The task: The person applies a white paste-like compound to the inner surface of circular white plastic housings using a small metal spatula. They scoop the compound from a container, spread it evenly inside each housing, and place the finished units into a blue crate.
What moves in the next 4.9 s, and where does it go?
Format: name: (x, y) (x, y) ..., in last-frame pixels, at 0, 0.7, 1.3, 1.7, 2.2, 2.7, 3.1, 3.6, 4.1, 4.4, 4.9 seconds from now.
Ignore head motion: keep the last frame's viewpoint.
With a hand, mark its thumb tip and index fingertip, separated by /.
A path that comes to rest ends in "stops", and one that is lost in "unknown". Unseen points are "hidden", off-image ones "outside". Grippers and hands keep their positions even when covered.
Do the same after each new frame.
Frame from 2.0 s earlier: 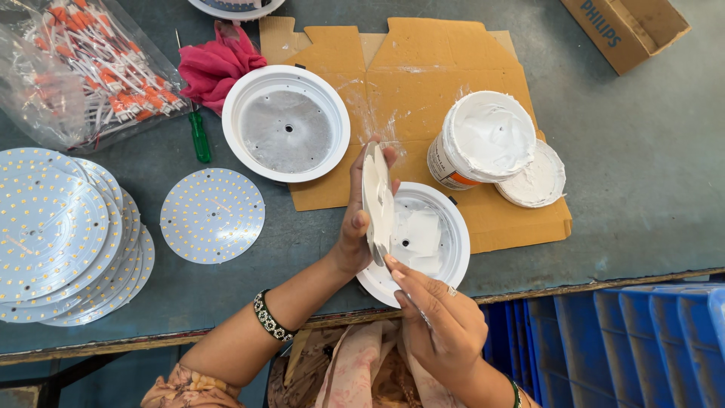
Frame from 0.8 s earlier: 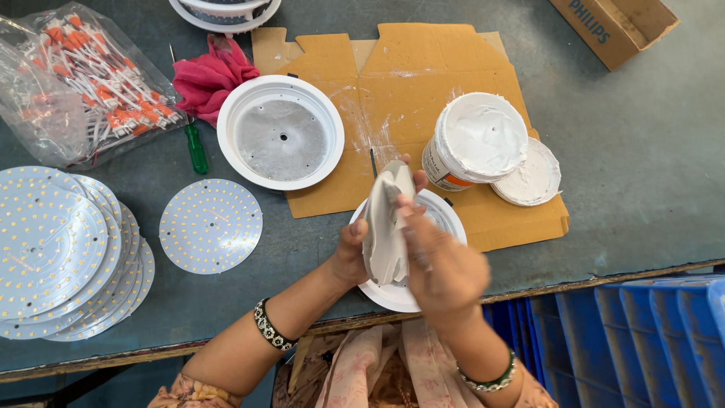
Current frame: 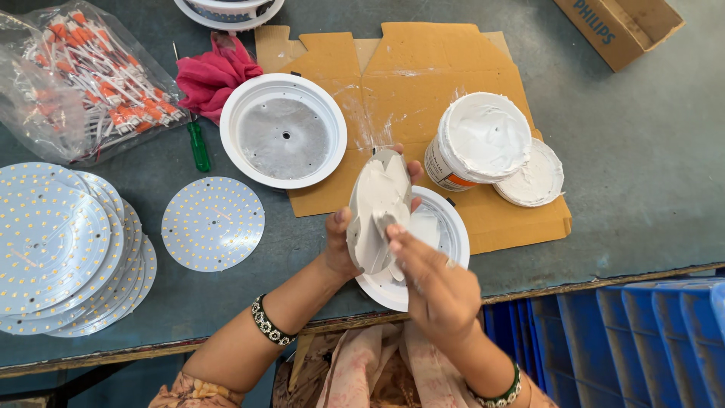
small metal spatula: (386, 227) (567, 292) (594, 291) (572, 258) (534, 252) (524, 247) (527, 285) (537, 334) (582, 168) (527, 88) (495, 121)
round LED board: (379, 212) (438, 259) (460, 272) (446, 263) outside outside stops
round white plastic housing: (413, 247) (413, 247) (413, 247) (404, 246) outside outside stops
round white plastic housing: (283, 130) (283, 130) (283, 130) (283, 130) (283, 130) (283, 130) (262, 141) (305, 209) (376, 250) (371, 247) (367, 251)
left hand: (345, 212)/(398, 150) (452, 309)/(463, 218) (413, 261)/(388, 221) (392, 243)/(381, 246) outside outside (227, 136)/(212, 125) (289, 246)/(288, 216) (362, 233)/(372, 219) (333, 197)/(346, 186) (318, 195)/(334, 186)
right hand: (404, 253)/(399, 239) (574, 295)/(578, 284) (616, 296)/(607, 283) (591, 260)/(585, 244) (555, 251)/(545, 234) (545, 247)/(537, 228) (549, 285)/(540, 271) (560, 339)/(547, 324) (592, 169)/(587, 147) (529, 78)/(539, 66) (494, 104)/(488, 116)

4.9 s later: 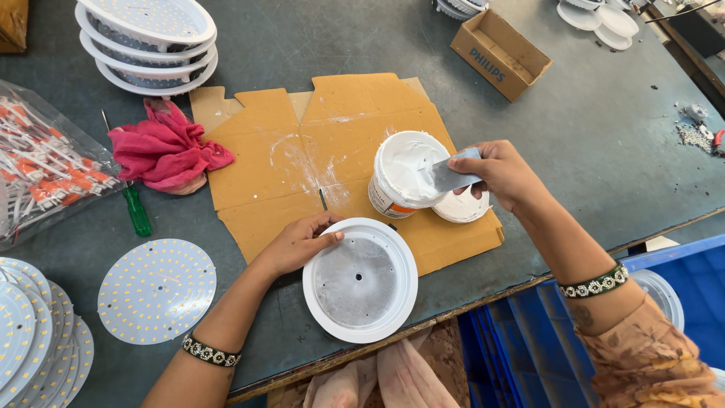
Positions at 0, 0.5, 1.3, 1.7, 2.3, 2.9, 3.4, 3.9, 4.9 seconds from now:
small metal spatula: (453, 171) (457, 180) (321, 291) (364, 256) (355, 270) (343, 276) (364, 274) (369, 315) (365, 328)
round white plastic housing: (360, 280) (363, 284) (360, 289) (362, 289) (377, 294) (377, 296) stops
left hand: (341, 236)/(348, 227) (333, 237)/(338, 239) (330, 233)/(335, 232) (329, 235)/(335, 234) (327, 237)/(331, 233) (323, 246)/(327, 240) (324, 254)/(328, 247) (324, 256)/(329, 251) (322, 256)/(325, 253)
right hand: (451, 162)/(448, 168) (469, 183)/(469, 173) (350, 302)/(337, 289) (379, 275)/(366, 256) (370, 281)/(363, 267) (361, 294)/(349, 278) (376, 290)/(370, 275) (389, 339)/(372, 319) (376, 355)/(364, 333)

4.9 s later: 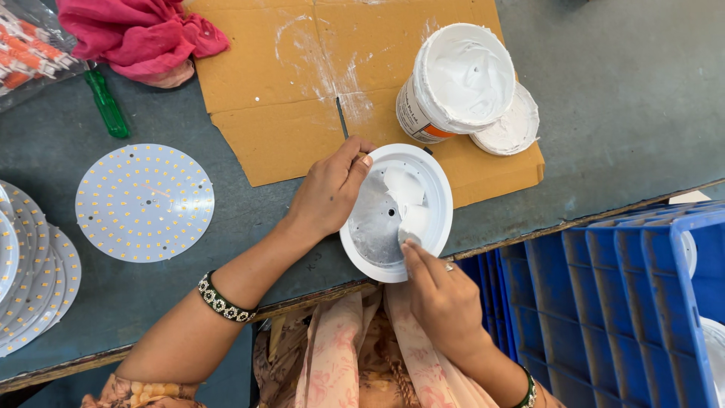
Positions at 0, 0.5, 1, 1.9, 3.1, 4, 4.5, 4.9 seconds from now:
small metal spatula: (409, 240) (416, 216) (429, 231) (358, 229) (381, 222) (433, 257) (419, 159) (423, 226)
round white plastic housing: (395, 213) (396, 221) (397, 217) (383, 218) (384, 226) (358, 239) (344, 241) (355, 227)
left hand: (368, 157)/(368, 155) (368, 165)/(369, 160) (369, 163)/(372, 157) (356, 160)/(360, 158) (362, 173)/(364, 167) (346, 183)/(341, 171) (318, 183)/(294, 175) (338, 174)/(335, 160)
right hand: (417, 267)/(408, 245) (429, 232)/(423, 215) (436, 242)/(426, 228) (378, 257)/(357, 237) (397, 237)/(380, 223) (452, 253)/(438, 243) (434, 159)/(421, 143) (427, 226)/(421, 208)

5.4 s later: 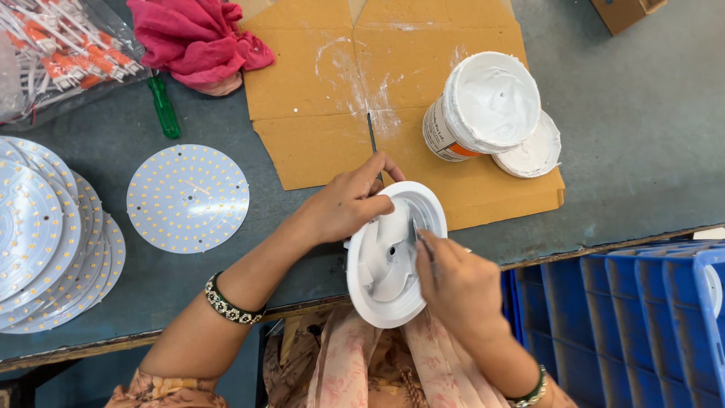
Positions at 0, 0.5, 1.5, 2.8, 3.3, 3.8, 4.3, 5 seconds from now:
small metal spatula: (417, 236) (450, 286) (409, 243) (403, 268) (436, 289) (582, 263) (574, 267) (663, 207)
round white plastic housing: (395, 254) (395, 258) (392, 254) (397, 252) (399, 247) (375, 222) stops
round LED board: (188, 198) (188, 198) (188, 198) (188, 198) (188, 198) (188, 198) (239, 239) (264, 228)
left hand: (387, 206)/(394, 180) (386, 213)/(389, 191) (388, 211)/(394, 192) (395, 211)/(401, 194) (394, 206)/(398, 190) (320, 231)/(267, 149) (300, 285)/(278, 204) (339, 334)/(270, 180)
right hand: (418, 247)/(419, 231) (441, 289)/(440, 268) (437, 256)/(424, 247) (431, 289)/(415, 277) (469, 308)/(454, 303) (610, 271)/(594, 256) (598, 268)/(585, 253) (682, 201)/(662, 182)

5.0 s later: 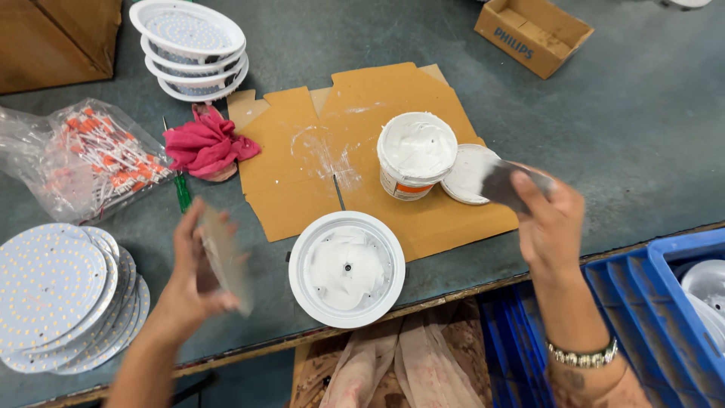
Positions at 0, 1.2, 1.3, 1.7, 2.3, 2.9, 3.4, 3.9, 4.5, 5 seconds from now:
small metal spatula: (510, 185) (367, 117) (368, 117) (413, 94) (443, 83) (384, 113) (311, 159) (262, 164) (292, 172) (283, 177)
round LED board: (224, 256) (220, 126) (219, 126) (237, 138) (242, 139) (241, 147) (231, 139) (221, 135) (241, 147) (235, 153)
left hand: (241, 304)/(200, 204) (185, 140)/(238, 103) (184, 140)/(238, 103) (197, 151)/(246, 104) (204, 154)/(254, 106) (205, 156)/(279, 125) (196, 148)/(270, 117) (186, 148)/(257, 111) (220, 167)/(278, 121) (215, 174)/(271, 121)
right hand: (516, 176)/(505, 166) (374, 115)/(364, 117) (379, 106)/(370, 109) (417, 93)/(411, 86) (459, 79)/(452, 77) (394, 100)/(386, 99) (318, 162)/(317, 150) (283, 187)/(265, 173) (312, 184)/(296, 167) (315, 185)/(297, 175)

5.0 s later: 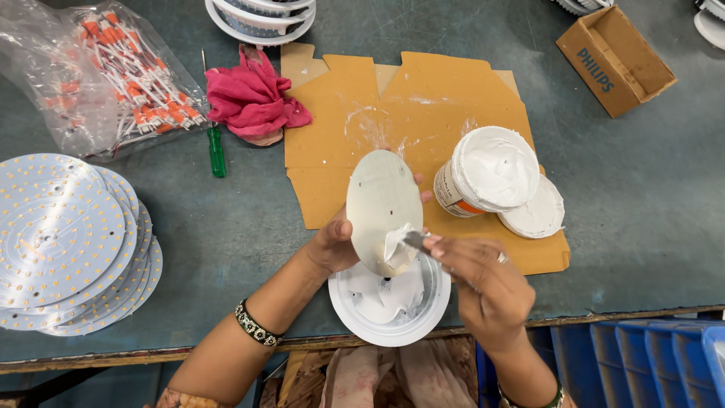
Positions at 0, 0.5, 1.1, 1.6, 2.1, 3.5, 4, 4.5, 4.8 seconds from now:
small metal spatula: (416, 240) (403, 227) (406, 224) (405, 242) (430, 270) (410, 203) (406, 222) (468, 243) (462, 250)
round LED board: (384, 213) (385, 211) (386, 211) (382, 206) (381, 202) (405, 236) (398, 227) (397, 231) (404, 247)
left hand: (347, 225)/(390, 151) (350, 224)/(391, 150) (348, 223)/(391, 148) (347, 210)/(387, 152) (347, 209)/(377, 147) (373, 242)/(406, 171) (369, 229)/(398, 168) (350, 216)/(415, 182) (379, 271)/(410, 178)
right hand: (451, 258)/(441, 249) (430, 244)/(422, 234) (433, 239)/(427, 228) (437, 262)/(423, 251) (468, 285)/(457, 280) (438, 227)/(424, 211) (427, 245)/(419, 234) (485, 253)/(483, 240) (468, 254)/(466, 238)

